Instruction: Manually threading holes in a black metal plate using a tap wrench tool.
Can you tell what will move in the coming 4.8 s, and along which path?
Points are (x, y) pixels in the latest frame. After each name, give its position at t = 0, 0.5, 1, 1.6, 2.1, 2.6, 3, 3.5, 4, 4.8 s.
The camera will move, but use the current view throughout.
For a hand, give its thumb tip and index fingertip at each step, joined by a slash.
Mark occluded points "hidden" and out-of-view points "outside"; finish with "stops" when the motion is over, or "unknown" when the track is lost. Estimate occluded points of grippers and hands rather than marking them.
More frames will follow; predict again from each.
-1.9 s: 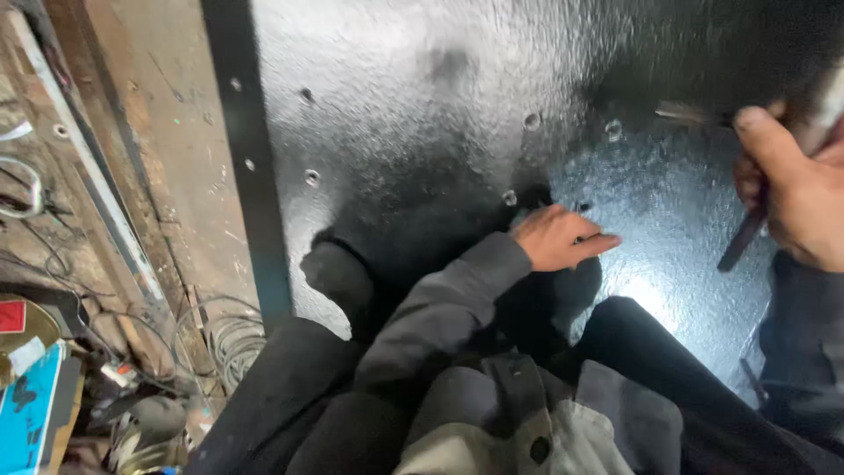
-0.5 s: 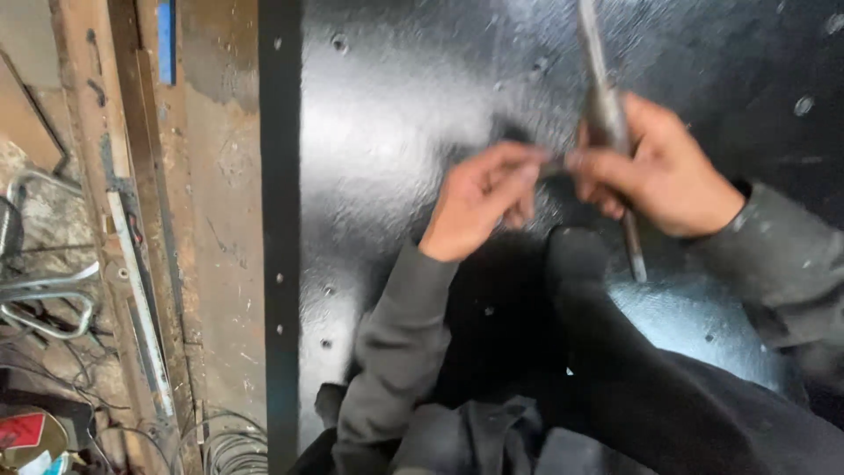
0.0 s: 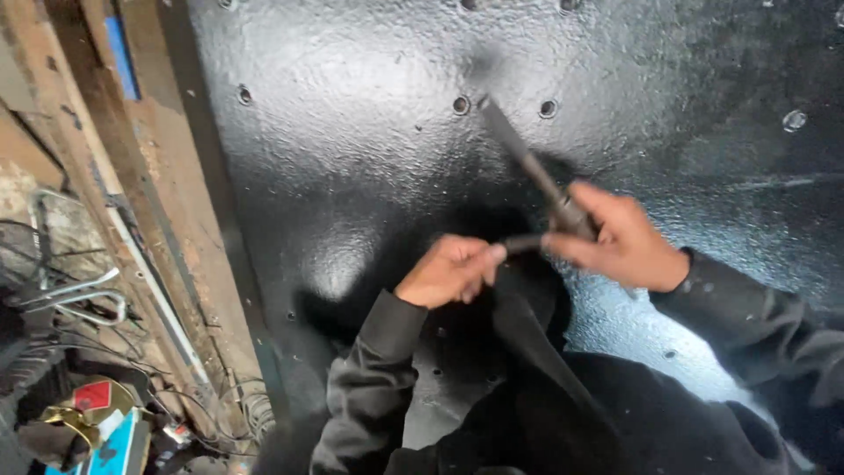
steel tap wrench with tap: (567, 215) (593, 140) (585, 169) (595, 198) (576, 140) (602, 130) (604, 139) (623, 150) (604, 140) (594, 138)
left hand: (500, 258)/(495, 280) (505, 228)/(506, 190) (306, 220)/(273, 210) (302, 225)/(268, 219) (432, 216)/(416, 199) (619, 224)/(617, 221) (605, 222)/(603, 229) (583, 244)/(582, 252) (310, 160)/(309, 156) (331, 150)/(324, 148)
right hand: (555, 244)/(560, 227) (590, 166)/(599, 145) (577, 176)/(574, 156) (596, 185)/(568, 184) (555, 152)/(571, 150) (563, 140)/(577, 133) (601, 127)/(549, 125) (627, 133)/(618, 112) (595, 141)/(581, 129) (559, 146)/(573, 152)

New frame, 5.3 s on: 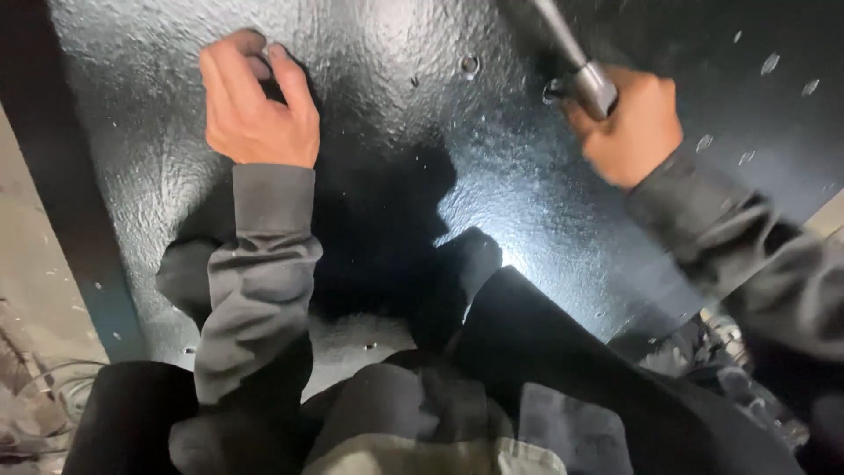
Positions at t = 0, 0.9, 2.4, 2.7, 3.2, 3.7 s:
steel tap wrench with tap: (596, 95) (619, 88) (650, 86) (619, 77) (614, 81) (596, 96)
left hand: (274, 47)/(264, 44) (621, 197)/(628, 192) (513, 15)/(494, 3) (582, 200)/(567, 169) (602, 186)/(600, 162) (558, 182)/(549, 197)
right hand: (572, 108)/(586, 108) (567, 93)/(584, 106) (593, 84)/(606, 84) (578, 87)/(583, 77) (566, 92)/(568, 79) (600, 107)/(579, 65)

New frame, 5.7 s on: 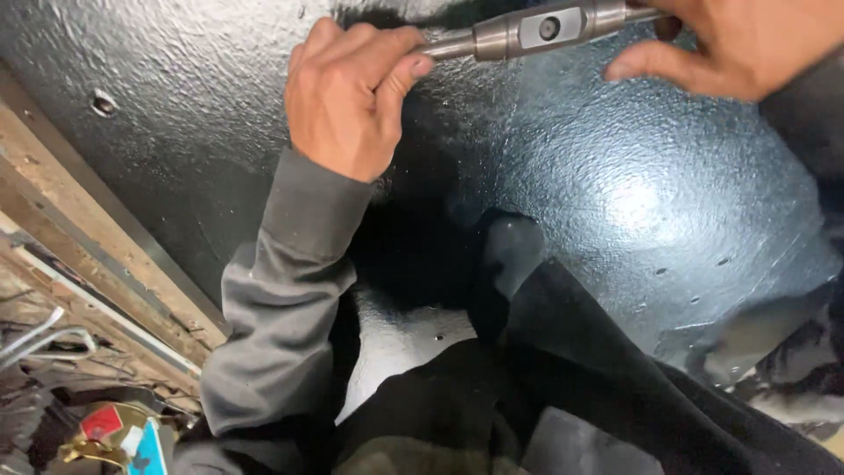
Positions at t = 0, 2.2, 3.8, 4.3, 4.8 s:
steel tap wrench with tap: (549, 28) (536, 68) hidden (555, 62) (517, 85)
left hand: (423, 68)/(419, 52) (485, 64)/(500, 41) (489, 233)/(472, 226) (194, 159)/(123, 144) (186, 163)/(121, 142)
right hand: (615, 79)/(627, 32) (574, 188)/(590, 183) unknown

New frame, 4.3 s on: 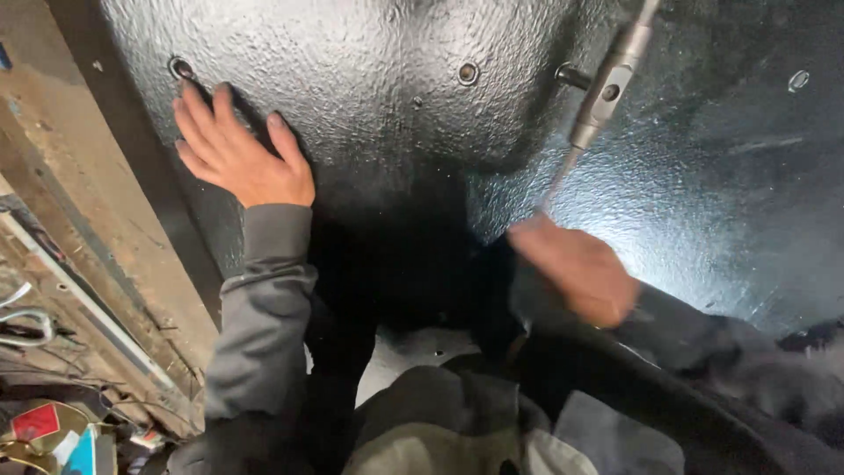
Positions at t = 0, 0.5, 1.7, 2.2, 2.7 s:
steel tap wrench with tap: (609, 87) (583, 95) hidden (597, 125) (575, 114)
left hand: (273, 118)/(216, 90) (261, 122)/(210, 90) (267, 135)/(218, 109) (274, 136)/(227, 107) (264, 122)/(216, 88)
right hand: (566, 231)/(554, 192) (559, 53)/(520, 30) unknown

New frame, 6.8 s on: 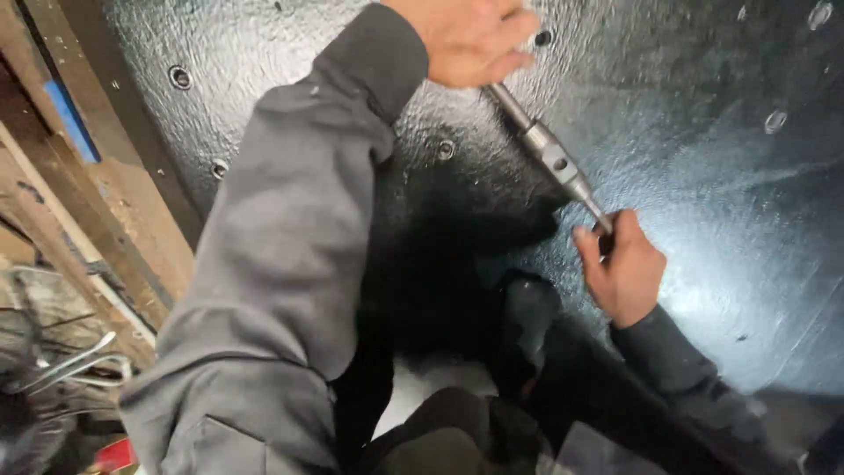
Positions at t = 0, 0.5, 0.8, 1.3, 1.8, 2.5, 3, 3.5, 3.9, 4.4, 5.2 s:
steel tap wrench with tap: (557, 161) (601, 164) (566, 173) (565, 154) (555, 159) (580, 135) (576, 134) (571, 132) (586, 141) (567, 172) (586, 142)
left hand: (522, 59)/(504, 35) (555, 13)/outside (647, 5)/outside (673, 40)/(629, 32) (504, 200)/(480, 204) (292, 229)/(277, 218) (303, 196)/(294, 188) (292, 199)/(289, 188) (299, 193)/(295, 183) (305, 195)/(301, 185) (275, 214)/(275, 188)
right hand: (579, 223)/(608, 227) (606, 222)/(606, 226) (520, 217)/(504, 234) (529, 203)/(531, 245) (614, 75)/(656, 60) (525, 291)/(532, 263) (443, 194)/(427, 172) (616, 129)/(636, 95) (621, 159)/(638, 124) (538, 225)/(535, 167) (585, 162)/(566, 147)

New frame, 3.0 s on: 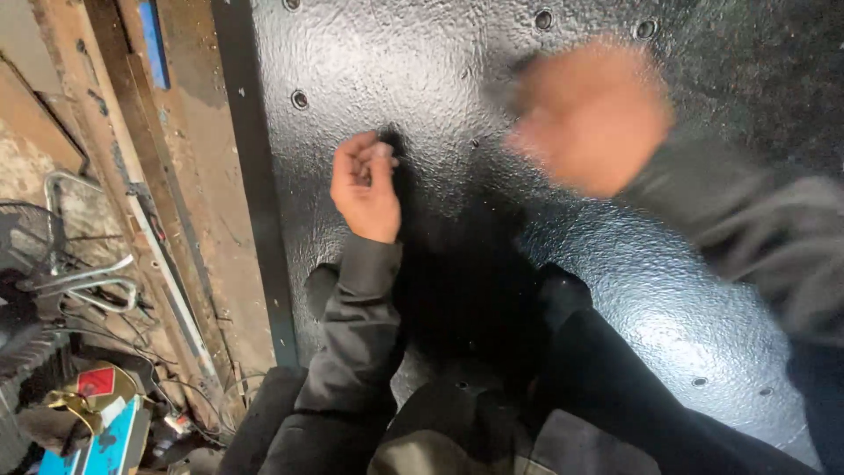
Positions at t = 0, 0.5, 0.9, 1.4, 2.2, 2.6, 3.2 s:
steel tap wrench with tap: (654, 156) (657, 149) (672, 159) (662, 174) (678, 156) (662, 172) (651, 163)
left hand: (382, 148)/(375, 138) (368, 149)/(367, 139) (376, 145)/(374, 136) (379, 150)/(376, 141) (361, 151)/(364, 129) (396, 194)/(383, 153) (408, 205)/(401, 171)
right hand: (535, 167)/(528, 141) (708, 151)/(733, 125) (705, 182)/(731, 151) (615, 223)/(630, 163) (671, 175)/(656, 157) (669, 207)/(646, 200) (618, 186)/(663, 167)

